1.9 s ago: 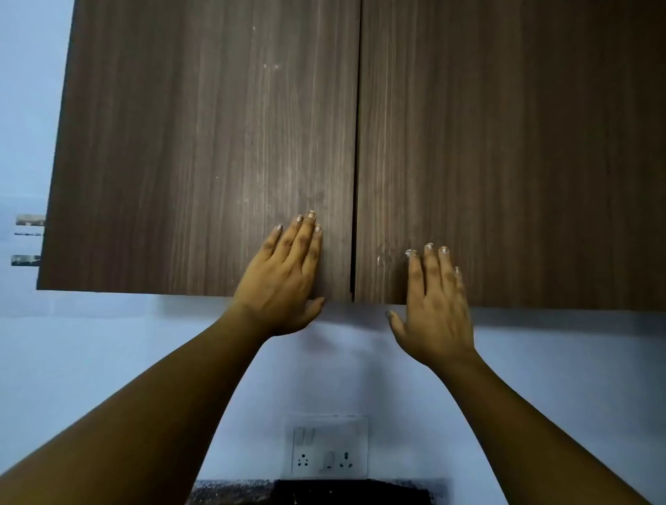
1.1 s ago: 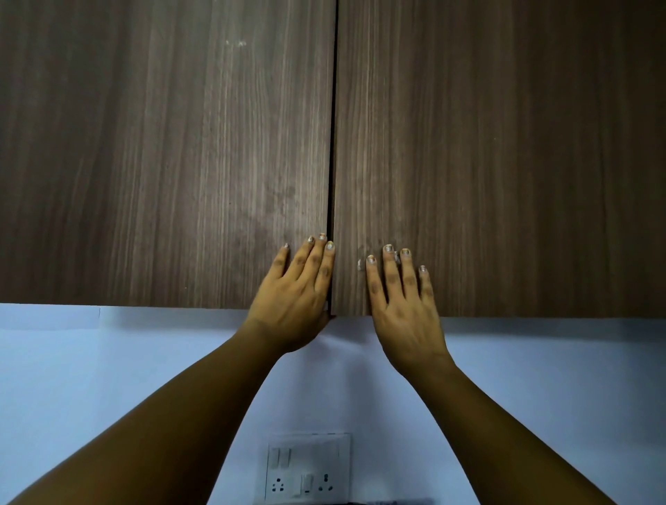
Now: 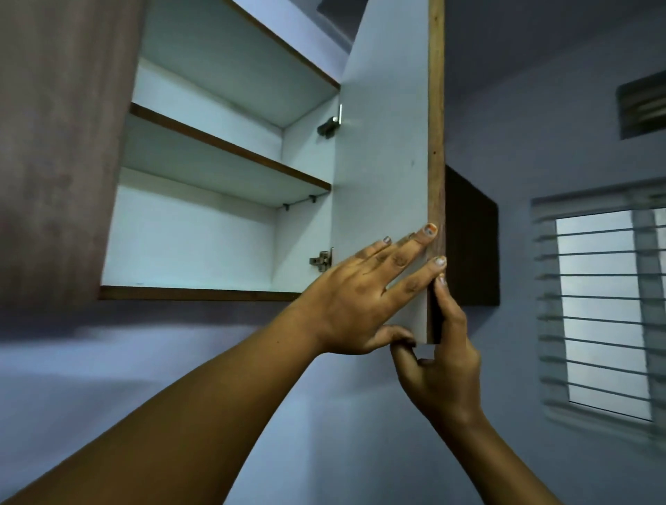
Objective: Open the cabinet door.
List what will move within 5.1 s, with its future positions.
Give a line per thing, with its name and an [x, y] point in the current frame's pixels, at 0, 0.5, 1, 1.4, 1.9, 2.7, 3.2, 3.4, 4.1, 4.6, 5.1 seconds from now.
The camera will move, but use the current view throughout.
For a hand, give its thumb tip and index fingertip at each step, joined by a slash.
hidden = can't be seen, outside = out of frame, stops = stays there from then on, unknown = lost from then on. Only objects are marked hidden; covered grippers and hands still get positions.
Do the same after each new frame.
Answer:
wooden cabinet door, hinged on its right edge: [387, 167] [474, 196] [585, 229] [585, 229] [585, 229] [585, 229] hidden hidden hidden hidden hidden
wooden cabinet door, hinged on its left edge: [60, 151] [60, 151] [60, 151] [60, 151] [60, 151] outside outside outside hidden hidden hidden
left hand: [416, 328]/[437, 253] [542, 331]/[550, 274] [556, 323]/[572, 274] [442, 314]/[450, 272] [216, 302]/[241, 249] [140, 283]/[146, 255] [123, 293]/[123, 238] [53, 298]/[59, 214] unknown
right hand: [391, 328]/[436, 270] [524, 334]/[549, 283] [553, 331]/[583, 285] [436, 334]/[458, 281] [229, 322]/[267, 272] [71, 309]/[135, 256] outside/[93, 237] outside/[19, 215] unknown

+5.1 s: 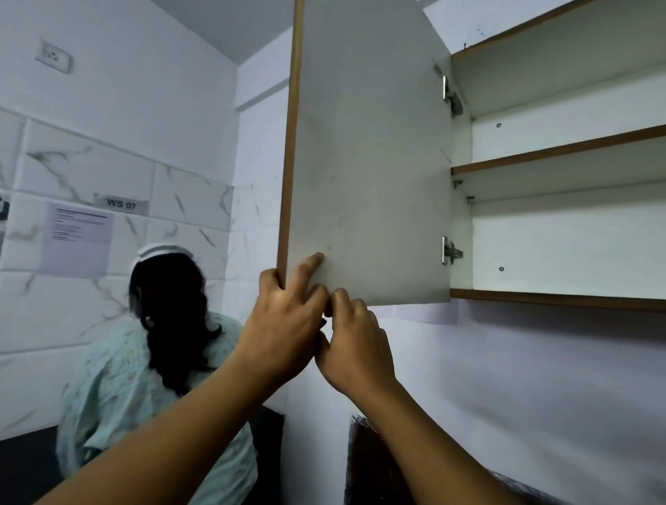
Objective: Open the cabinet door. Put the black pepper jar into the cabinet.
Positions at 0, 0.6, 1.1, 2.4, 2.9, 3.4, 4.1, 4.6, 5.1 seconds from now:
wooden cabinet door, hinged on its left edge: [369, 161] [357, 219] stops
left hand: [308, 318]/[314, 306] [431, 438]/[423, 379] outside outside outside outside outside outside outside
right hand: [314, 323]/[324, 306] [428, 450]/[430, 380] outside outside outside outside outside outside outside

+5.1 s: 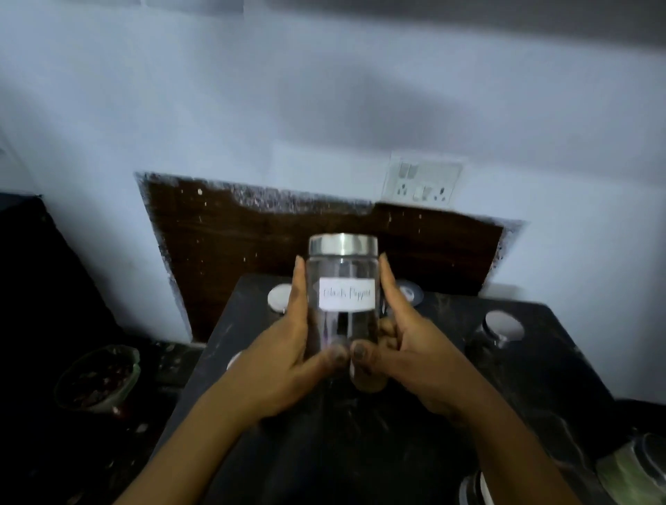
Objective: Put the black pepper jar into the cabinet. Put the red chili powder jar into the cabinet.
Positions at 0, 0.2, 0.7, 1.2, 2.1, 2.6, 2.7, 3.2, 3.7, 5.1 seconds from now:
black pepper glass jar with steel lid: [343, 296] [343, 224] outside outside outside outside stops
red chili powder glass jar with steel lid: [233, 361] [233, 361] [233, 361] [233, 361] [233, 361] [233, 361] [233, 361] [233, 361] [233, 347] [324, 299]
left hand: [355, 340]/[303, 246] [355, 263]/[294, 156] outside outside outside outside [256, 70]/outside [264, 322]/[245, 268] [258, 374]/[242, 315] [338, 300]/[290, 249]
right hand: [343, 341]/[388, 242] [346, 267]/[396, 164] outside outside outside outside [234, 48]/outside [249, 302]/[265, 260] [236, 363]/[256, 317] [319, 324]/[347, 257]

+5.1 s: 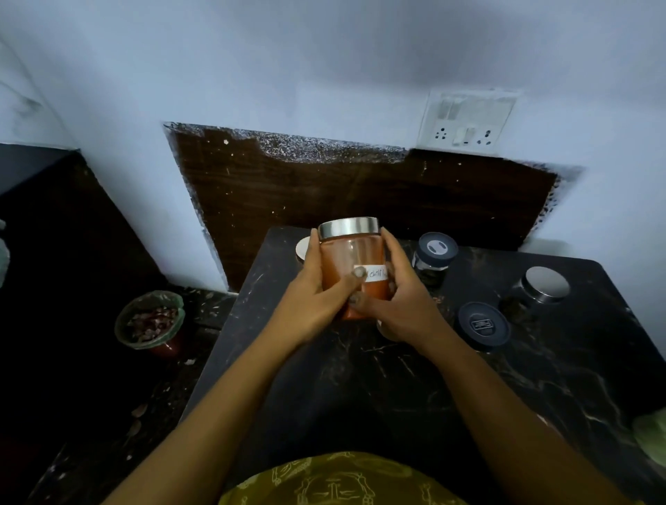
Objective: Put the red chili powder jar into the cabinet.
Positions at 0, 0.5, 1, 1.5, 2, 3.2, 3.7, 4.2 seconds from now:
red chili powder glass jar with steel lid: [354, 269] [369, 258] [366, 251] [374, 136] outside outside outside outside
left hand: [368, 270]/[319, 217] [364, 275]/[326, 202] [379, 291]/[326, 192] [392, 148]/[325, 9] outside outside outside outside
right hand: [347, 294]/[378, 227] [378, 297]/[404, 208] [377, 292]/[405, 197] [396, 151]/[447, 16] outside outside outside outside

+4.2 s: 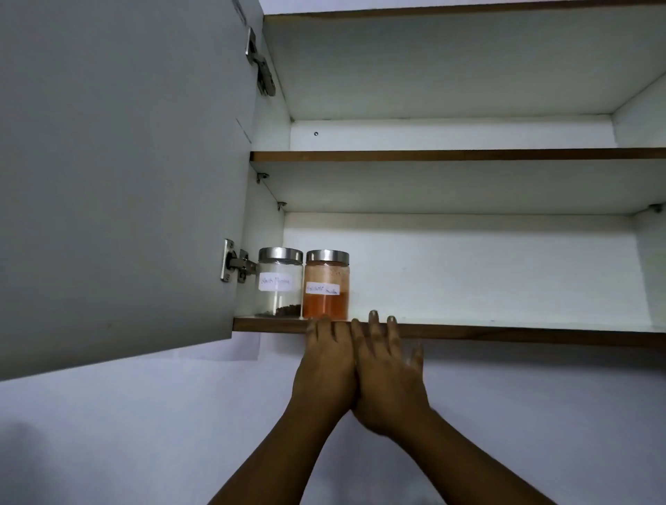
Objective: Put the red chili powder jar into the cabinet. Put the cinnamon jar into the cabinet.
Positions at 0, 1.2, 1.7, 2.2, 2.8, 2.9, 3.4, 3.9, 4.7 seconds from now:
cinnamon glass jar with steel lid: hidden hidden hidden hidden hidden hidden outside outside [405, 298]

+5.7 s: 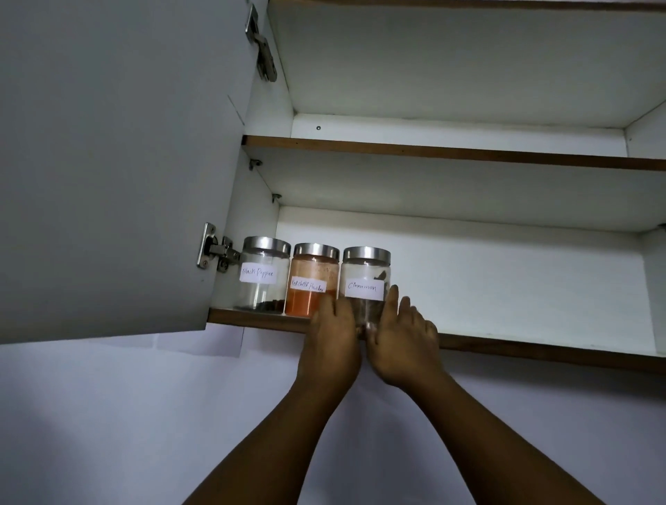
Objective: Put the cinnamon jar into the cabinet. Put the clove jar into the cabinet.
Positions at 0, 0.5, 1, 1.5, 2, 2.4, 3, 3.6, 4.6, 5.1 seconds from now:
cinnamon glass jar with steel lid: [364, 287] [357, 300] stops
steel-lidded glass jar of brown sticks, labelled cinnamon: outside outside outside outside outside outside outside outside [469, 314] [426, 295]
left hand: [357, 321]/[353, 296] outside/[313, 452] outside outside outside outside outside outside [479, 361]/[451, 248] [426, 309]/[409, 307]
right hand: [366, 324]/[396, 283] outside/[324, 443] outside outside outside outside outside outside [479, 346]/[493, 276] [429, 313]/[448, 307]

